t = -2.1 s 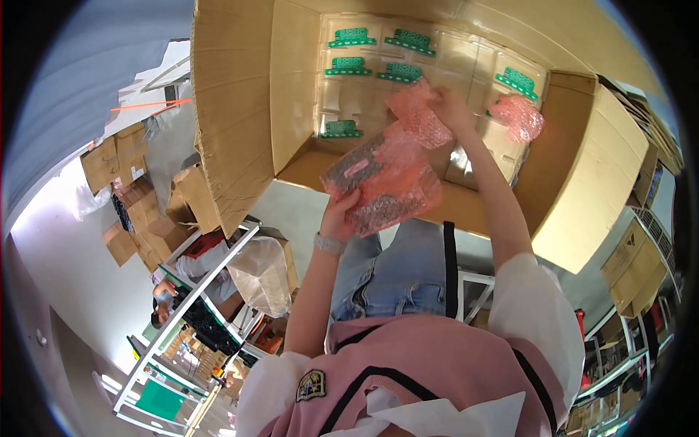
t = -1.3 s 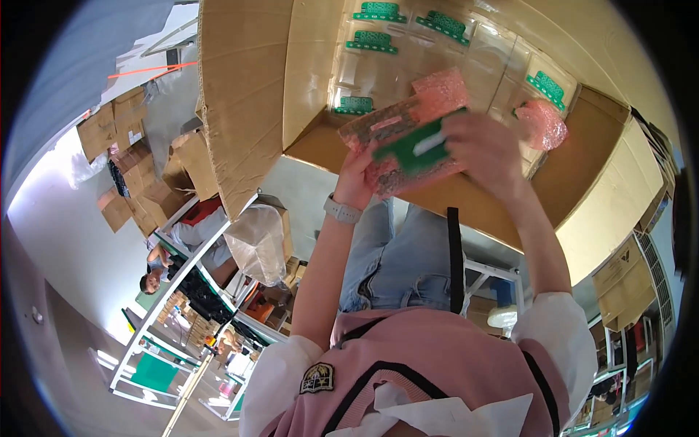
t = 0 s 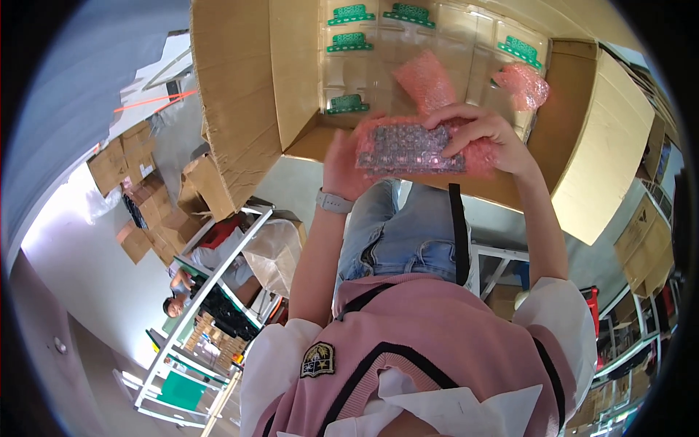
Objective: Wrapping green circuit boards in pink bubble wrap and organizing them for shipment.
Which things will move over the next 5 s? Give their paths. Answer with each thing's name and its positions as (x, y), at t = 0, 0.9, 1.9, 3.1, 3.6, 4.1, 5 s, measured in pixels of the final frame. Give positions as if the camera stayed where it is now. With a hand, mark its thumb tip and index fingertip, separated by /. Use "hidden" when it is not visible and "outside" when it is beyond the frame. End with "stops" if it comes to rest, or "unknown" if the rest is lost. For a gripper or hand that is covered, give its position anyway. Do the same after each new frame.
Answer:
pink bubble wrap bag containing circuit boards: (421, 147) (496, 391) (505, 373) (487, 363) hidden hidden hidden
green circuit board: (410, 149) (507, 354) hidden hidden hidden hidden hidden
pink bubble wrap bag: (522, 85) (522, 85) (522, 85) (459, 117) (432, 114) (428, 105) (391, 91)
left hand: (358, 132)/(389, 124) (448, 213)/(453, 209) (462, 229)/(461, 226) (414, 115)/(404, 94) (401, 106)/(378, 95) (414, 110)/(410, 100) (376, 108)/(372, 101)
right hand: (462, 157)/(448, 155) (497, 341)/(501, 341) (516, 366)/(515, 368) (452, 127)/(459, 114) (444, 120)/(443, 118) (439, 110)/(438, 109) (527, 93)/(530, 82)

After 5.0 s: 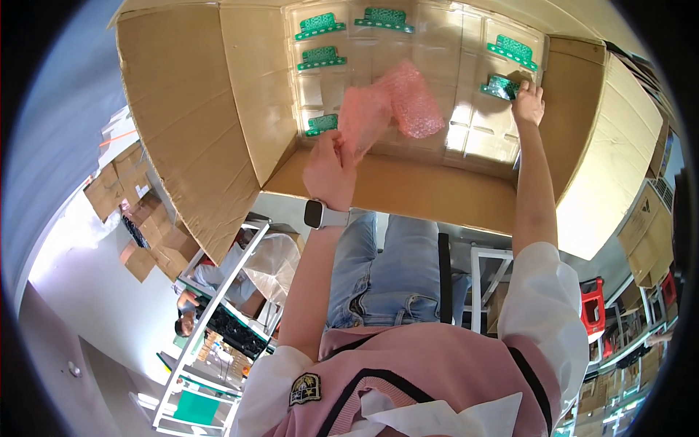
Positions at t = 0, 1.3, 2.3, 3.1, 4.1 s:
pink bubble wrap bag: (364, 118) (430, 129) (388, 176) (221, 217) (232, 244)
green circuit board: (501, 87) (430, 132) hidden hidden hidden
green circuit board: (321, 126) (321, 126) (321, 126) (323, 125) (292, 198)
left hand: (346, 142)/(342, 135) (442, 204)/(443, 181) (373, 184)/(377, 178) (235, 231)/(241, 225) (231, 229)/(231, 224)
right hand: (520, 96)/(524, 83) (445, 146)/(447, 127) (417, 180)/(410, 163) (344, 121)/(339, 110) (360, 169)/(335, 153)

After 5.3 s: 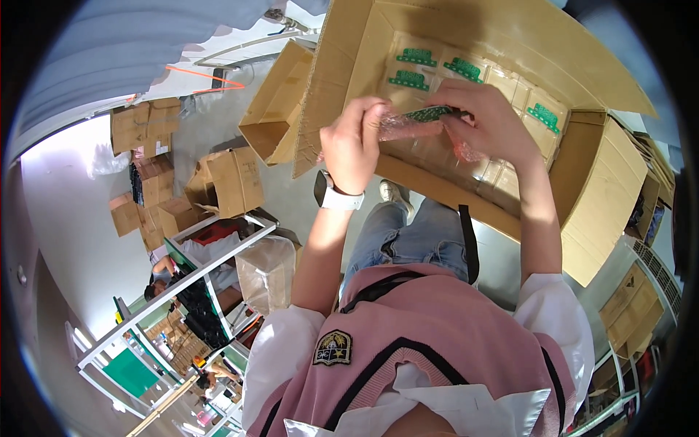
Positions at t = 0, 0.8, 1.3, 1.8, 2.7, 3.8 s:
pink bubble wrap bag: (410, 127) (406, 122) (419, 159) (431, 166) outside (377, 166)
green circuit board: hidden hidden hidden (473, 119) (647, 185) hidden
green circuit board: (426, 114) (400, 110) (398, 131) (398, 122) (367, 202) (379, 194)
left hand: (379, 103)/(379, 103) (379, 79)/(376, 80) (393, 106)/(391, 80) (370, 105)/(363, 87) (450, 91)/(446, 23) (380, 191)/(371, 172)
right hand: (451, 114)/(434, 100) (409, 117)/(396, 86) (475, 82)/(485, 47) (440, 140)/(432, 98) (588, 117)/(562, 24) (426, 105)/(424, 93)

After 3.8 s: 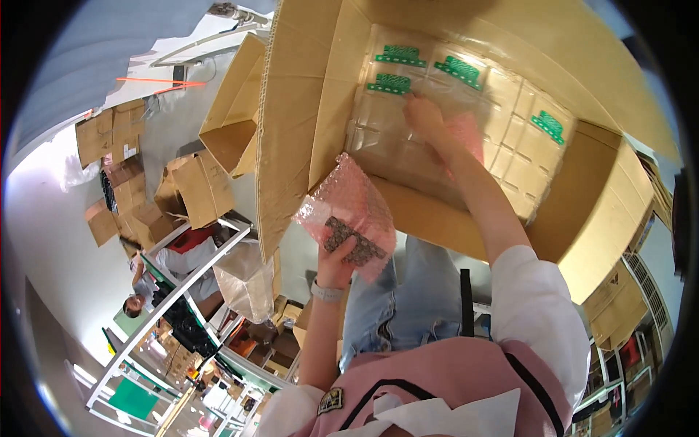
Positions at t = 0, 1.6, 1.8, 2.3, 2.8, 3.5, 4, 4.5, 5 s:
pink bubble wrap bag: (349, 215) (386, 172) (371, 167) (370, 182) (459, 351) (474, 410) (485, 433) hidden hidden
pink bubble wrap bag: (464, 140) (464, 140) (464, 140) (464, 140) (464, 140) (464, 140) (464, 140) (461, 143) (463, 170)
green circuit board: hidden (421, 188) (402, 187) hidden hidden hidden hidden hidden hidden
green circuit board: (390, 84) (364, 196) (363, 193) (367, 198) (427, 262) (470, 405) hidden hidden hidden
left hand: (355, 242)/(343, 214) (373, 189)/(367, 165) (373, 184)/(362, 164) (367, 180)/(389, 170) (437, 263)/(442, 257) (466, 310)/(466, 307) (468, 294)/(468, 291) (430, 245)/(430, 241) (447, 158)/(435, 143)
right hand: (409, 111)/(407, 96) (411, 189)/(410, 158) (397, 203)/(404, 164) (388, 232)/(387, 200) (432, 330)/(450, 317) (470, 408)/(460, 410) (514, 385)/(520, 388) (471, 166)/(484, 154) (473, 181)/(474, 171)

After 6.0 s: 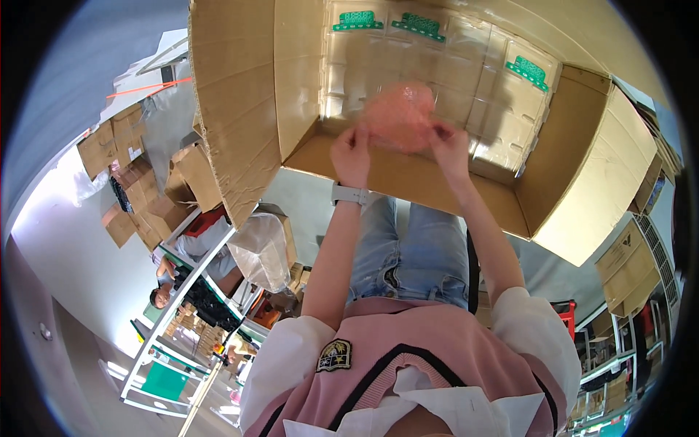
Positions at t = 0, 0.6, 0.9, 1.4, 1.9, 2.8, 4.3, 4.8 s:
pink bubble wrap bag: (399, 118) (355, 139) (354, 134) (326, 121) (332, 105) (319, 123) (377, 154) (382, 148)
green circuit board: (418, 26) (417, 26) (410, 34) (369, 125) (361, 105) (307, 143) hidden hidden
left hand: (371, 127)/(372, 133) (341, 146)/(334, 143) (330, 136)/(324, 137) (371, 127)/(353, 107) (364, 155)/(357, 131) (352, 180)/(348, 166) (356, 191)/(346, 188) (355, 170)/(349, 165)
right hand: (422, 129)/(421, 125) (435, 34)/(441, 22) (425, 51)/(429, 43) (380, 131)/(382, 131) (383, 121)/(375, 119) (348, 144)/(336, 120) (458, 122)/(454, 109) (531, 77)/(535, 67)

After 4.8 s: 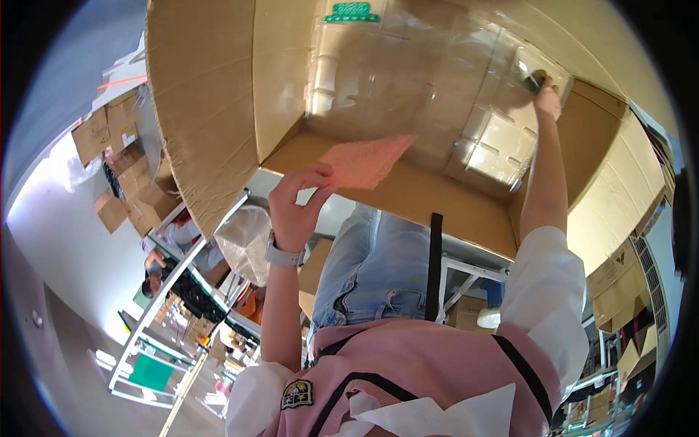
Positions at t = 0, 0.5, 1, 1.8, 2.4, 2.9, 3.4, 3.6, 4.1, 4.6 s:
pink bubble wrap bag: (364, 162) (363, 147) (365, 173) (363, 192) (348, 212) (326, 223) (223, 273) (228, 303) (300, 207) (317, 192)
green circuit board: (535, 81) (454, 136) (426, 192) (384, 210) (348, 226) (297, 244) (293, 241) (291, 240) (289, 238) (308, 222)
green circuit board: (352, 13) (352, 13) (352, 13) (352, 13) (352, 13) (352, 13) (352, 13) (352, 13) (352, 13) (335, 14)
left hand: (331, 187)/(324, 181) (332, 176)/(324, 170) (332, 188)/(321, 187) (324, 198)/(313, 198) (339, 209)/(330, 197) (303, 224)/(297, 205) (214, 262)/(185, 219) (236, 285)/(188, 222) (317, 231)/(311, 211) (332, 217)/(328, 204)
right hand: (539, 87)/(544, 78) (485, 141)/(484, 128) (476, 185)/(458, 177) (429, 184)/(409, 172) (360, 214)/(336, 187) (386, 204)/(359, 183) (255, 308)/(267, 312) (235, 372)/(230, 382) (426, 66)/(421, 53) (364, 15)/(359, 1)

